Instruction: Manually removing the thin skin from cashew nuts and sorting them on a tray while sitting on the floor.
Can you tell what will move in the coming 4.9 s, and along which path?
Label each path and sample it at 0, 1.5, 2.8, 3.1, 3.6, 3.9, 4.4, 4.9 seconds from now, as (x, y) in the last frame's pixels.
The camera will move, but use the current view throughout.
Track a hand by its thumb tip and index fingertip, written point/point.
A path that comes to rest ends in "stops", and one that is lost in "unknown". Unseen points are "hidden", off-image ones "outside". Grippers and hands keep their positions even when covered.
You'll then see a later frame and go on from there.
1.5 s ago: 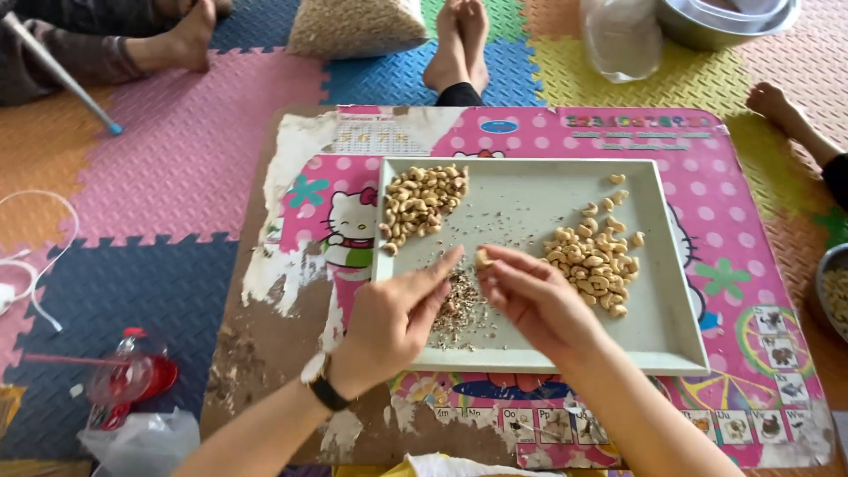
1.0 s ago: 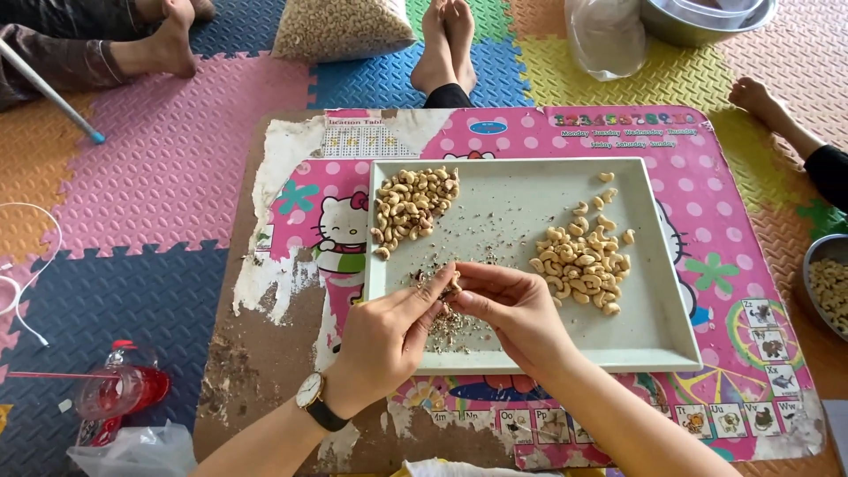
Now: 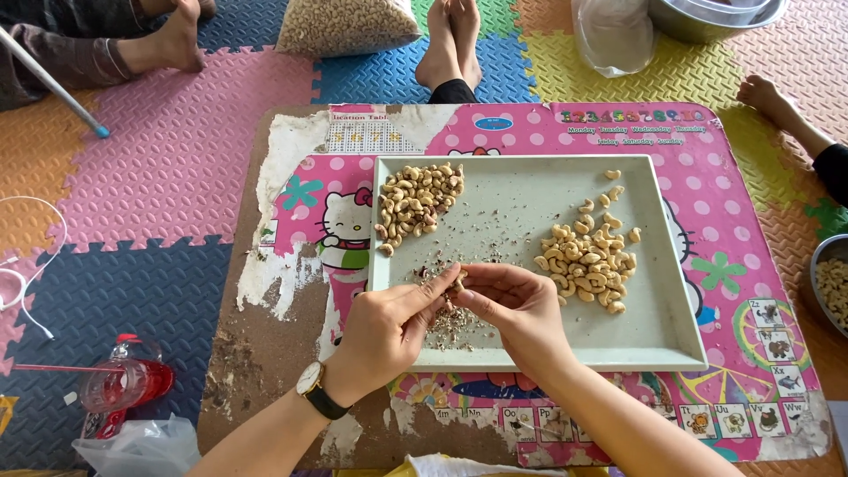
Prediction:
cashew nut: (458, 281) (463, 285) (465, 285) (470, 289) (473, 283) (478, 283) (469, 291) (469, 291)
left hand: (433, 306)/(459, 261) (440, 296)/(466, 272) (442, 292)/(461, 256) (450, 301)/(474, 267) (445, 301)/(473, 273) (441, 322)/(472, 291) (452, 317)/(475, 268) (446, 316)/(472, 267)
right hand: (466, 299)/(465, 269) (464, 301)/(468, 272) (469, 301)/(466, 274) (465, 309)/(470, 279) (477, 290)/(470, 274) (483, 284)/(476, 269) (483, 295)/(467, 278) (483, 294)/(473, 288)

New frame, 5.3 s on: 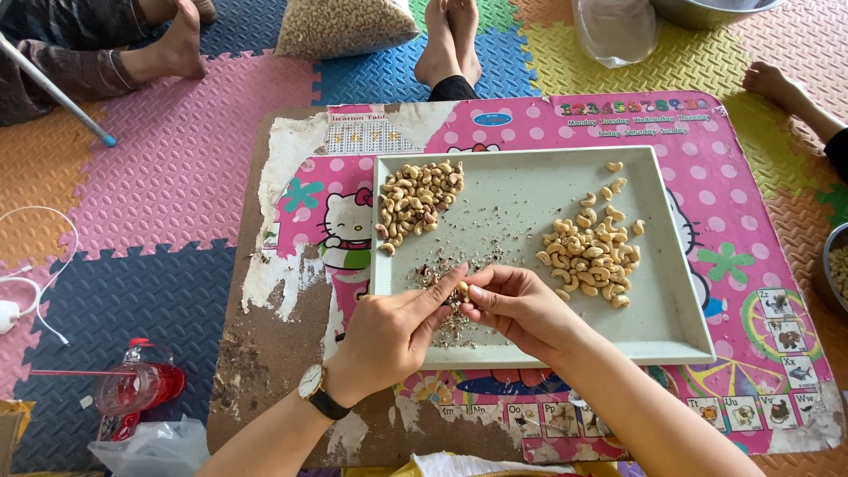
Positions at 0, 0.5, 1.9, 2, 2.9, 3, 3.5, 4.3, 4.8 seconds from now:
small black-handled knife: hidden hidden hidden hidden (329, 324) (331, 326) (418, 292) hidden hidden
left hand: (439, 311)/(461, 262) (441, 297)/(463, 263) (447, 300)/(470, 266) (444, 298)/(466, 267) (434, 297)/(465, 274) (432, 299)/(463, 273) (434, 294)/(437, 291) (446, 305)/(472, 272) (442, 301)/(467, 266)

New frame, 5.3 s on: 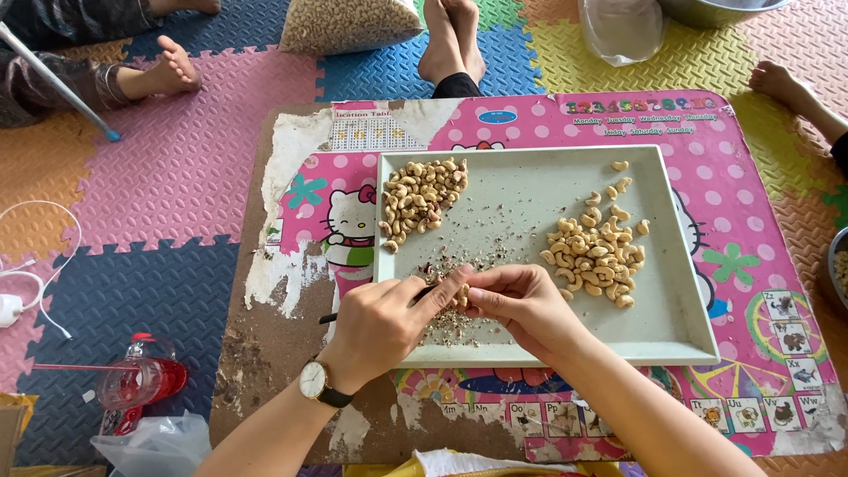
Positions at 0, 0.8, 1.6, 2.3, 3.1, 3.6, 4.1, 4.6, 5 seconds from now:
right hand: (470, 293)/(466, 279) (473, 289)/(471, 271) (471, 291)/(468, 278) (467, 292)/(465, 281) (469, 293)/(466, 283) (475, 288)/(473, 282) (471, 292)/(458, 285) (460, 302)/(452, 294) (466, 296)/(453, 291)

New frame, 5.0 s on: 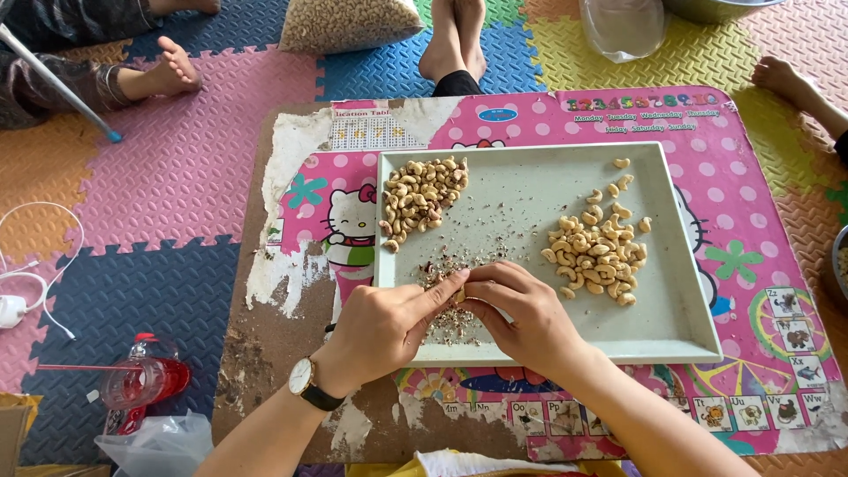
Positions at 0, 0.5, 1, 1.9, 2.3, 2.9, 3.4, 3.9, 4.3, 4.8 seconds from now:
small black-handled knife: (331, 327) hidden hidden hidden (419, 288) (402, 275) (389, 266) (377, 289) (367, 307) (354, 330)
cashew nut: (458, 293) (457, 287) (459, 290) (460, 291) (464, 282) (518, 301) (518, 301) (518, 301) hidden hidden
cashew nut: hidden hidden hidden hidden hidden hidden hidden (451, 246) (475, 279) (486, 280)
left hand: (441, 304)/(469, 273) (441, 294)/(466, 267) (446, 299)/(472, 271) (440, 296)/(465, 270) (434, 290)/(445, 287) (417, 275)/(411, 270) (399, 265)/(403, 271) (400, 272)/(425, 253) (449, 304)/(474, 263) (455, 303)/(487, 254)
right hand: (466, 295)/(454, 289) (467, 301)/(455, 288) (463, 303)/(455, 284) (465, 303)/(455, 289) (473, 289)/(458, 282) (562, 258)/(561, 254) (424, 227)/(422, 220) (467, 244)/(455, 238) (491, 277)/(476, 275) (499, 283)/(485, 277)

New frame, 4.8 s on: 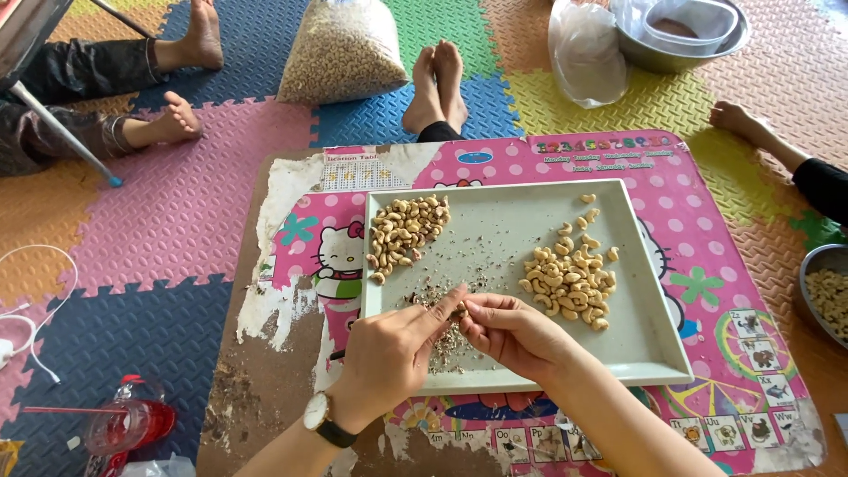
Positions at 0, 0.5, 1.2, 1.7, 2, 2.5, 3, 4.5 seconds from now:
left hand: (433, 328)/(461, 281) (428, 320)/(454, 281) (426, 324)/(453, 285) (421, 326)/(453, 285) (419, 328)/(455, 287) (421, 323)/(456, 289) (422, 327)/(458, 286) (415, 326)/(453, 291)

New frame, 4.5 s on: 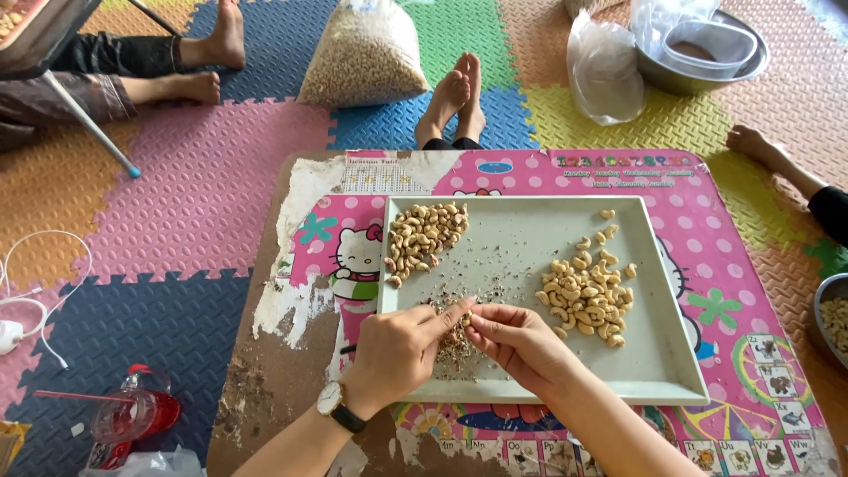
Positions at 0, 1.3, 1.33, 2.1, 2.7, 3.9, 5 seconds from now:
small black-handled knife: (348, 350) (459, 325) (459, 325) (464, 326) (356, 350) (354, 347) (462, 325)
left hand: (431, 327)/(470, 294) (452, 336)/(472, 289) (451, 336)/(472, 289) (452, 334)/(476, 288) (440, 326)/(471, 286) (447, 329)/(470, 285) (453, 331)/(478, 286)

